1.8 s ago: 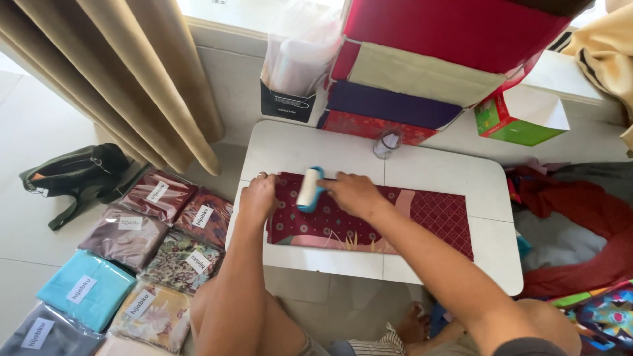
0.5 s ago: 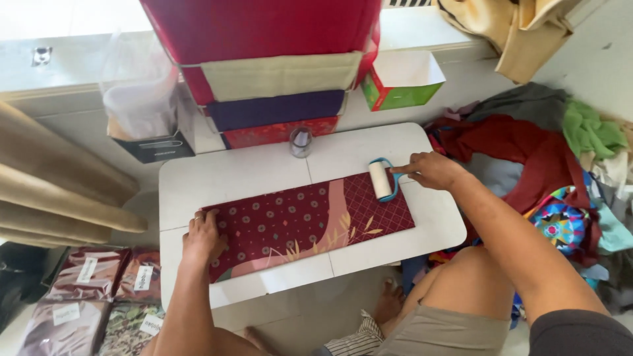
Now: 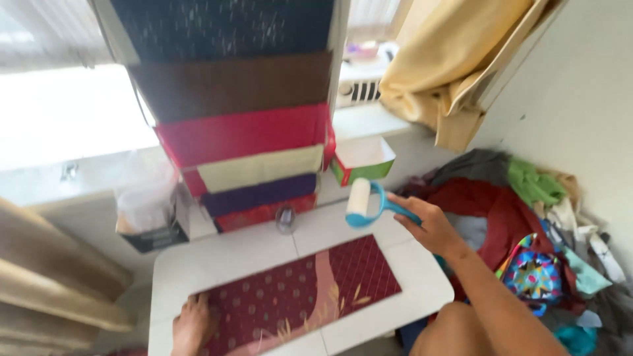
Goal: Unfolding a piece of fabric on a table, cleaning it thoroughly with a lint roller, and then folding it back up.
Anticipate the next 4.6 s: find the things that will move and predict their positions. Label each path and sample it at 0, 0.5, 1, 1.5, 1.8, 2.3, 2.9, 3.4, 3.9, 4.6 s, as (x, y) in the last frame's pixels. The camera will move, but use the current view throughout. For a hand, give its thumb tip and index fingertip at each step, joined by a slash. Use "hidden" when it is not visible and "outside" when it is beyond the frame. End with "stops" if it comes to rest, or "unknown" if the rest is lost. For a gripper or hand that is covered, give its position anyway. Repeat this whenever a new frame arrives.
maroon patterned fabric: (302, 295) (302, 295) (304, 301) (288, 277) (286, 265) (295, 295) (293, 301) stops
blue-handled lint roller: (366, 204) (372, 164) (361, 164) (361, 164) (361, 164) (361, 164) (364, 162) (349, 183) (314, 311) (399, 275)
left hand: (211, 314)/(206, 295) (227, 307)/(221, 273) (219, 305)/(220, 292) (196, 293)/(198, 286) (200, 316)/(208, 311) (213, 333)/(222, 311) (236, 339)/(224, 299) (231, 351)/(217, 308) outside/(211, 318) outside/(215, 321)
right hand: (396, 220)/(389, 198) (374, 169)/(385, 145) (348, 256)/(334, 241) (360, 233)/(356, 230) (378, 258)/(371, 252) (374, 289)/(364, 267) (365, 173)/(383, 149) (370, 214)/(363, 189) (340, 306)/(327, 301) (423, 274)/(406, 265)

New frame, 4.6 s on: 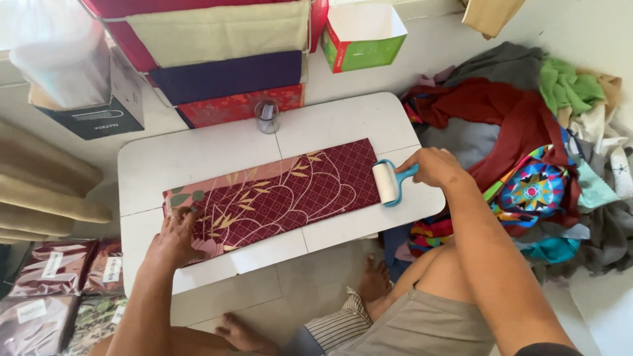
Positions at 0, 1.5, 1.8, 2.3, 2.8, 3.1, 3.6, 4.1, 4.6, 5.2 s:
blue-handled lint roller: (390, 183) (279, 180) (283, 176) (365, 152) (263, 173) (187, 190) (177, 197) (279, 191) (183, 211) (223, 203)
left hand: (205, 257)/(198, 214) (202, 253)/(193, 203) (198, 252)/(193, 205) (197, 249)/(192, 204) (176, 227)/(178, 203) (173, 223)/(171, 206) (169, 223)/(167, 209) (169, 221)/(166, 205) (168, 221)/(167, 194) (167, 222)/(165, 193)
right hand: (416, 182)/(400, 172) (301, 176)/(281, 169) (305, 169)/(291, 169) (386, 144)/(370, 141) (279, 168)/(262, 167) (198, 186)/(181, 185) (189, 191)/(169, 189) (287, 182)/(273, 179) (194, 211)/(175, 208) (235, 201)/(220, 197)

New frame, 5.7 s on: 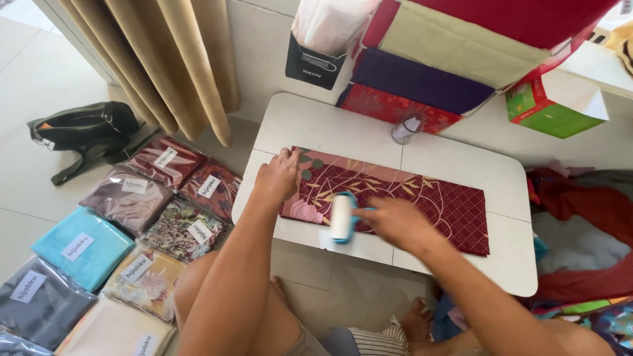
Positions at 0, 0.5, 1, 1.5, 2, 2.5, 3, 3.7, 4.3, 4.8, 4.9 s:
blue-handled lint roller: (344, 218) (295, 209) (343, 215) (469, 238) (471, 244) (467, 211) (411, 184) (487, 215) (438, 227) (461, 230) (431, 229)
left hand: (287, 178)/(298, 152) (283, 180)/(297, 154) (286, 211)/(292, 182) (281, 217)/(288, 183) (288, 211)/(296, 181) (285, 220)/(297, 186) (295, 209)/(303, 177) (291, 211)/(302, 179) (290, 212)/(303, 175) (290, 211)/(295, 182) (293, 210)/(293, 188)
right hand: (366, 222)/(355, 214) (311, 216)/(308, 211) (372, 226)/(359, 215) (498, 249)/(484, 235) (493, 250)/(488, 239) (489, 222)/(485, 219) (432, 194)/(422, 182) (513, 224)/(502, 209) (465, 241)/(452, 227) (486, 249)/(478, 231) (457, 245)/(447, 230)

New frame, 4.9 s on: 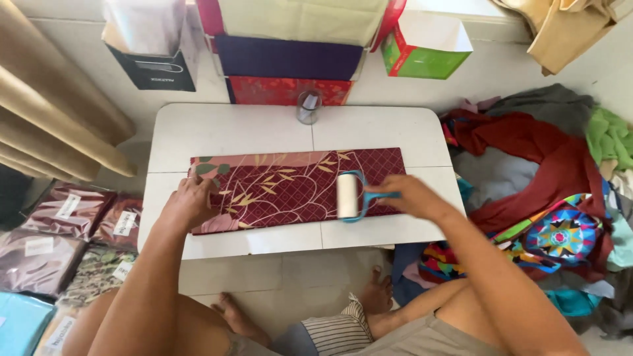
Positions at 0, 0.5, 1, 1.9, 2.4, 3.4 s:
blue-handled lint roller: (352, 196) (402, 192) (317, 202) (306, 164) (231, 168) (474, 13)
left hand: (217, 215)/(212, 192) (209, 227)/(209, 206) (199, 206)/(200, 192) (199, 207)/(201, 190) (194, 209)/(197, 196) (242, 203)/(246, 182)
right hand: (381, 204)/(368, 192) (428, 200)/(416, 187) (342, 205)/(329, 198) (328, 166)/(313, 157) (257, 165)/(243, 161) (476, 56)/(497, 21)

